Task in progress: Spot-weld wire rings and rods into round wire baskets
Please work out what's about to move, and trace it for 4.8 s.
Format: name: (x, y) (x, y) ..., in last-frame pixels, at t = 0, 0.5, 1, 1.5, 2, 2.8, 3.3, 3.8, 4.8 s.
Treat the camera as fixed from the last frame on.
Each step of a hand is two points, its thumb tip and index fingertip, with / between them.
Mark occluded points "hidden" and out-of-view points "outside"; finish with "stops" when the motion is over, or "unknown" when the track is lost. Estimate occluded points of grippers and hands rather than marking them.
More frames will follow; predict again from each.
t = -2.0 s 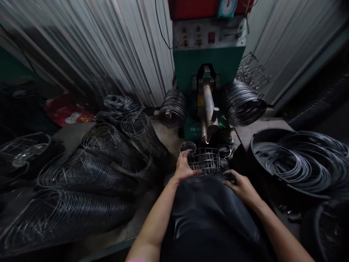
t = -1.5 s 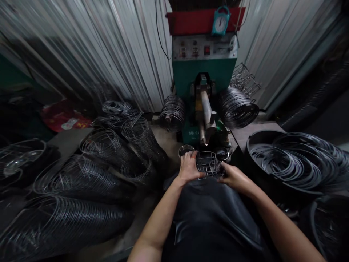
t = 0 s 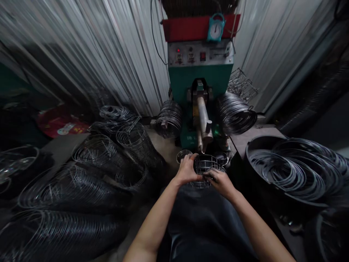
round wire basket frame: (205, 171) (202, 166) (201, 161) (201, 154) (202, 155) (199, 155) (203, 174) (203, 175) (201, 167)
round wire grid jig: (205, 169) (202, 164) (202, 158) (203, 151) (204, 152) (200, 151) (203, 174) (203, 173) (201, 164)
left hand: (202, 178)/(199, 155) (202, 169)/(197, 148) (202, 162)/(195, 143) (202, 157)/(195, 139) (202, 157)/(198, 139) (194, 162)/(186, 147) (201, 186)/(197, 159) (202, 184)/(197, 157) (201, 171)/(200, 154)
right hand: (207, 177)/(202, 177) (206, 167)/(201, 166) (208, 164)/(208, 158) (218, 179)/(217, 177) (225, 184)/(225, 182) (227, 207)/(223, 205) (211, 183)/(209, 178) (207, 184)/(202, 178) (205, 166)/(202, 166)

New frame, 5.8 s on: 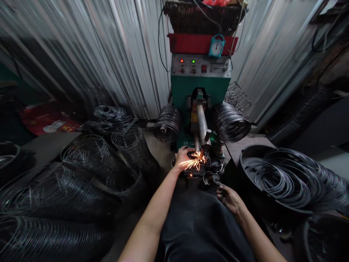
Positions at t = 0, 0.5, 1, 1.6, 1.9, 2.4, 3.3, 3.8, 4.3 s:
round wire basket frame: (195, 163) (194, 160) (199, 176) (201, 177) (200, 175) (199, 171) (197, 161) (200, 170) (199, 170)
round wire grid jig: (196, 161) (195, 158) (199, 175) (201, 176) (201, 174) (199, 169) (198, 158) (202, 169) (199, 172)
left hand: (198, 162)/(194, 150) (189, 169)/(178, 154) (193, 187)/(185, 164) (198, 187)/(194, 163) (198, 184)/(195, 160) (198, 174)/(195, 153) (198, 161)/(192, 145) (199, 174)/(194, 153) (196, 155)/(193, 154)
right hand: (219, 186)/(219, 185) (223, 196)/(222, 194) (219, 203)/(213, 200) (205, 183)/(199, 181) (202, 182)/(197, 180) (202, 171)/(198, 171) (215, 188)/(211, 186) unknown

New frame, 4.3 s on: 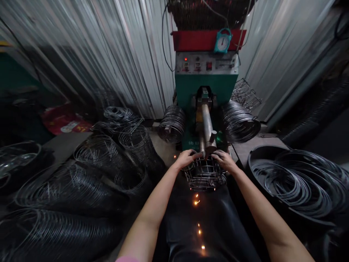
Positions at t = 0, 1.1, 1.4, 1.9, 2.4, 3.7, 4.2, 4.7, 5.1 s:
round wire basket frame: (204, 172) (142, 195) (121, 182) (123, 180) hidden hidden hidden hidden hidden
round wire grid jig: (204, 175) (199, 181) (198, 182) (201, 191) (199, 220) (200, 215) stops
large wire ring: hidden hidden hidden hidden (278, 180) hidden (267, 157) (297, 131) (262, 205)
medium wire ring: hidden hidden hidden hidden hidden hidden (251, 140) (291, 123) (263, 195)
small wire ring: hidden hidden hidden hidden hidden hidden (171, 132) (168, 134) (135, 155)
left hand: (201, 158)/(198, 156) (131, 181)/(135, 178) (121, 177)/(125, 176) (149, 182)/(148, 175) (195, 209)/(191, 194) (191, 212)/(188, 196) (181, 150)/(177, 142) (173, 148)/(173, 142) (148, 150)/(148, 143)

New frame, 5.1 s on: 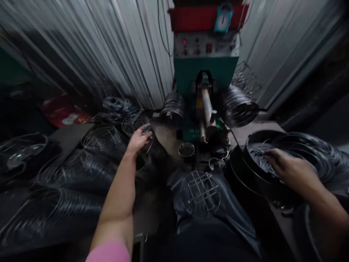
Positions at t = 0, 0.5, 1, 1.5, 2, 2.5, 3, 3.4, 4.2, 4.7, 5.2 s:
round wire grid jig: (200, 193) (200, 193) (201, 195) (202, 195) (201, 196) (202, 196) (201, 199) (202, 197) (201, 197) (201, 201) (201, 195)
large wire ring: (255, 175) (202, 195) (202, 199) (202, 198) (201, 199) (202, 199) (201, 202) (202, 200) (201, 199) (201, 204) (202, 200)
medium wire ring: (256, 167) (201, 191) (201, 195) (201, 194) (201, 196) (202, 196) (202, 198) (201, 196) (201, 197) (201, 201) (201, 197)
small wire ring: (142, 138) (172, 198) (173, 199) (174, 198) (174, 193) (169, 194) (177, 193) (178, 194) (175, 196) (187, 173) (201, 192)
left hand: (153, 134)/(152, 128) (177, 187)/(179, 186) (184, 191)/(184, 183) (183, 192)/(183, 182) (184, 209)/(184, 186) (193, 222)/(182, 185) (182, 195)/(179, 182) (186, 194)/(186, 183) (193, 217)/(182, 183) (167, 174)/(170, 168) (188, 187)/(187, 179)
right hand: (268, 157)/(268, 155) (213, 176)/(214, 178) (219, 190)/(219, 193) (218, 187)/(216, 183) (217, 193)/(216, 186) (217, 195)/(216, 187) (220, 193)/(218, 187) (219, 191)/(216, 185) (218, 195)/(217, 187) (207, 188)/(202, 182) (218, 182)/(214, 178)

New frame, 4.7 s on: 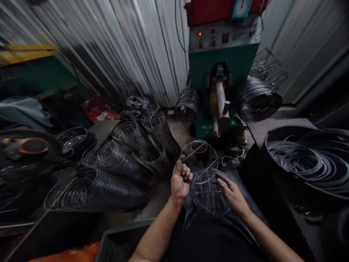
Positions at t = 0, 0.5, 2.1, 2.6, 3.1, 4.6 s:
round wire grid jig: (212, 191) (213, 187) (212, 189) (215, 190) (207, 197) (219, 155)
large wire ring: (212, 194) (213, 191) (212, 192) (214, 192) (207, 200) (218, 162)
medium wire ring: (212, 191) (213, 188) (212, 189) (215, 190) (207, 198) (219, 155)
small wire ring: (199, 162) (212, 183) (212, 186) (216, 187) (207, 194) (220, 147)
left hand: (180, 160)/(183, 156) (199, 176)/(199, 170) (204, 194)/(193, 170) (218, 166)/(217, 165) (204, 184)/(201, 178) (215, 161)/(214, 145)
right hand: (218, 178)/(214, 173) (230, 175)/(226, 172) (241, 171)/(240, 167) (248, 174)/(248, 172) (244, 190)/(244, 186) (221, 161)/(217, 157)

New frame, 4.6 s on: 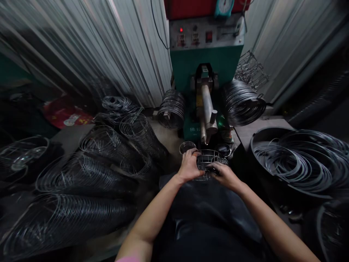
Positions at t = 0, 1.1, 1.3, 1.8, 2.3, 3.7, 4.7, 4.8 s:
round wire grid jig: (208, 164) (206, 156) (204, 153) (203, 146) (202, 144) (206, 163) (206, 154) (204, 153)
large wire ring: (207, 172) (205, 164) (203, 162) (201, 155) (201, 152) (205, 173) (205, 163) (204, 162)
medium wire ring: (208, 165) (205, 157) (204, 155) (202, 149) (202, 147) (206, 165) (205, 156) (204, 155)
small wire ring: (208, 157) (206, 149) (205, 146) (203, 141) (203, 140) (207, 156) (206, 147) (204, 146)
left hand: (203, 172)/(202, 155) (205, 156)/(200, 143) (205, 153)/(200, 140) (205, 147)/(199, 135) (197, 155)/(186, 139) (205, 172)/(201, 150) (204, 158)/(201, 144) (204, 155)/(201, 142)
right hand: (210, 173)/(205, 169) (209, 154)/(205, 154) (210, 151)/(206, 149) (212, 143)/(211, 145) (230, 163)/(230, 160) (211, 170)/(206, 166) (209, 155)/(204, 154) (209, 151)/(205, 150)

